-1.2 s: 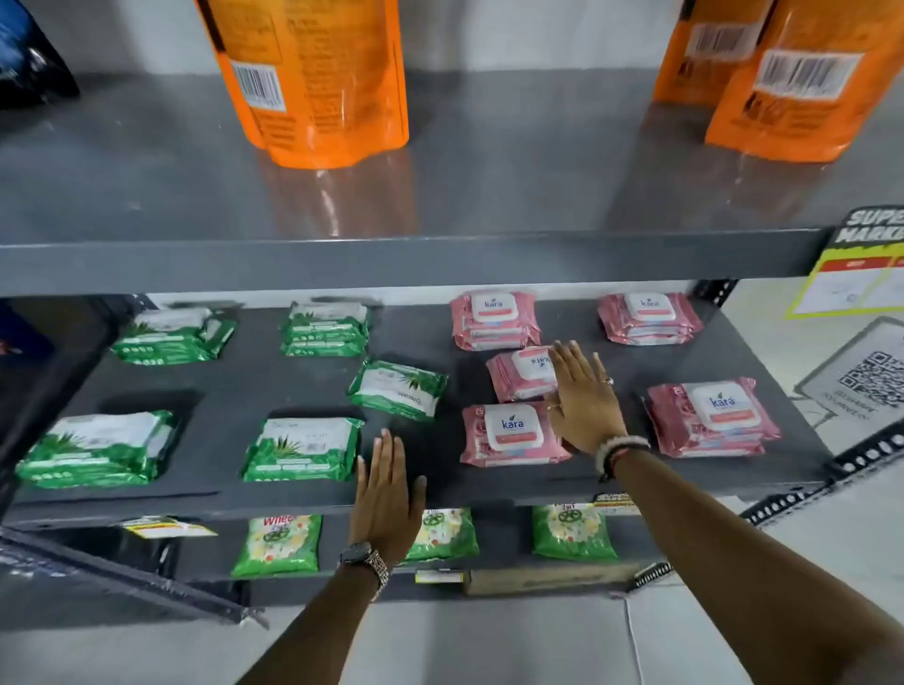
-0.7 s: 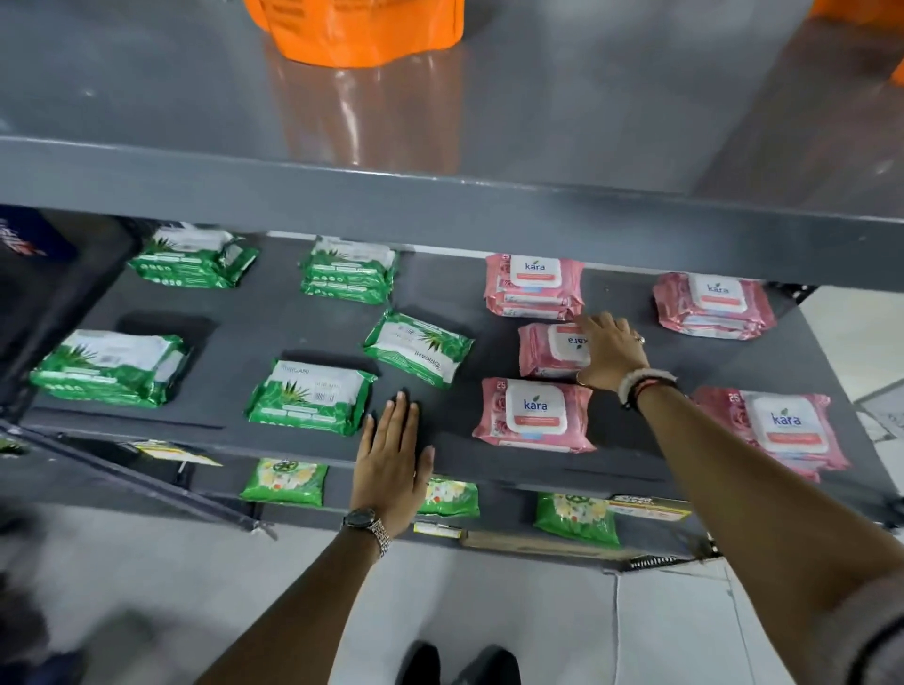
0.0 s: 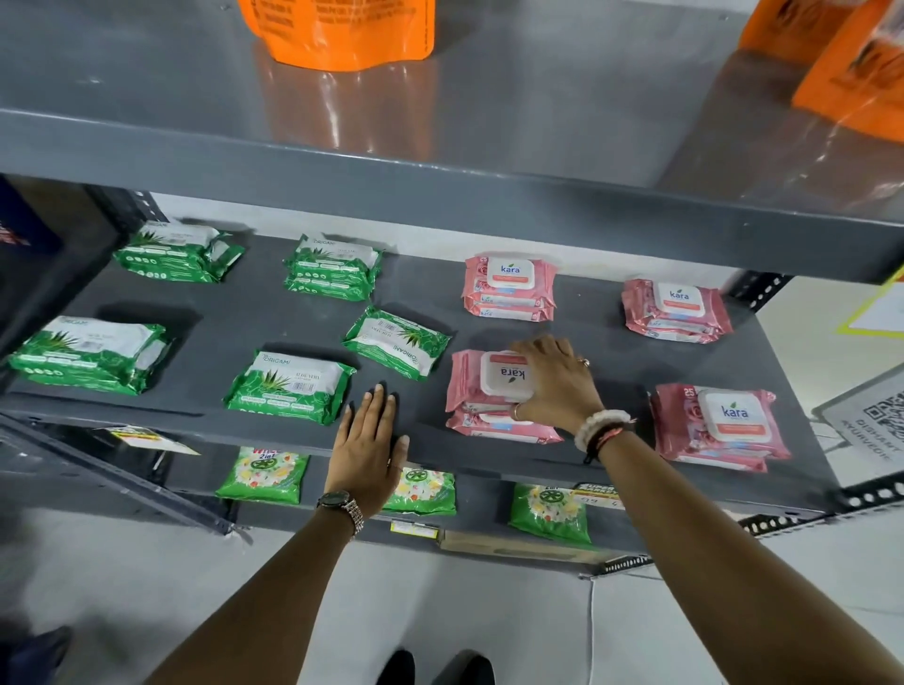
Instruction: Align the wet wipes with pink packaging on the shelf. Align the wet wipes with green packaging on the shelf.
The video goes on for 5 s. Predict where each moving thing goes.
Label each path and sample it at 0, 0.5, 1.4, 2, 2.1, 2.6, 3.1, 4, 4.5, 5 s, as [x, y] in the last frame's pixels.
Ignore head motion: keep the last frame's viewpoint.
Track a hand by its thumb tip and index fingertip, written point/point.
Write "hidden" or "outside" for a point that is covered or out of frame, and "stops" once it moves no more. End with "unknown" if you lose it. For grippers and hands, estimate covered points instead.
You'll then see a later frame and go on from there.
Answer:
green wet wipes pack: [397, 342] [397, 342] [397, 342] [397, 342] [397, 342] [385, 340] [303, 336] [271, 371] [262, 372] [259, 366]
left hand: [402, 434]/[389, 398] [404, 434]/[388, 396] [403, 434]/[387, 397] [405, 434]/[385, 392] [389, 427]/[374, 384] [201, 402]/[196, 367] [201, 412]/[209, 383] stops
right hand: [510, 411]/[515, 349] [478, 383]/[527, 339] [494, 413]/[500, 348] [480, 407]/[502, 339] [466, 379]/[486, 321] [365, 363]/[397, 320] [280, 368]/[316, 318] [235, 365]/[309, 329] [297, 359]/[239, 349] [247, 386]/[269, 332]

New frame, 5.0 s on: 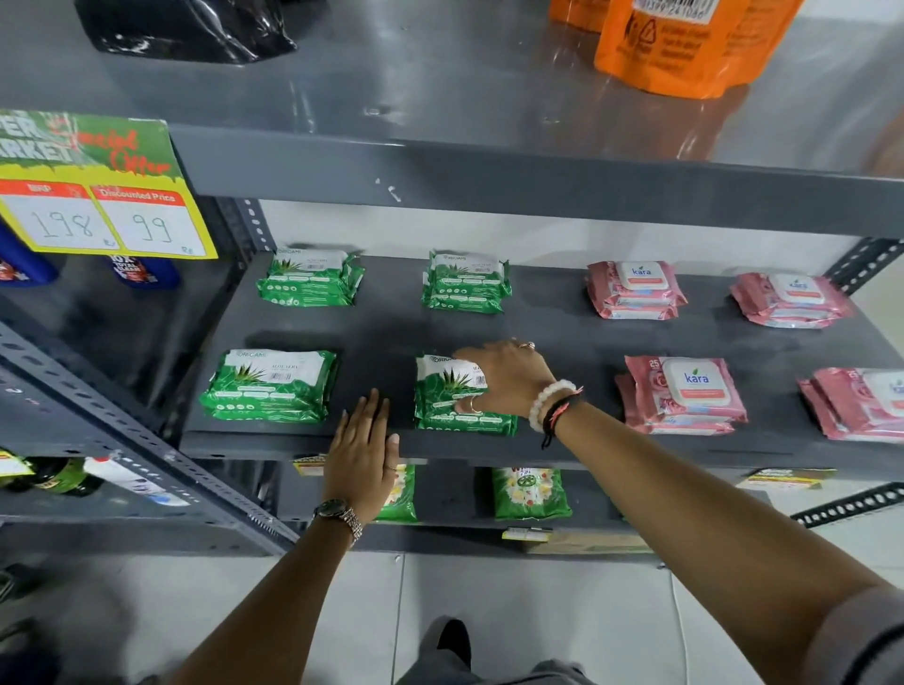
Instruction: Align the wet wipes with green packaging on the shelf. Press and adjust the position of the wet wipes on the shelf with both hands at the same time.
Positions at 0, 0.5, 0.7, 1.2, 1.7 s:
green wet wipes pack: [463, 383] [469, 387] [485, 387] stops
left hand: [392, 433]/[384, 408] [394, 421]/[374, 390] [461, 388]/[443, 345] [516, 391]/[499, 357] [516, 393]/[499, 355]
right hand: [454, 403]/[455, 348] [460, 413]/[469, 336] [544, 367]/[566, 315] [662, 377]/[671, 342] [662, 380]/[670, 343]

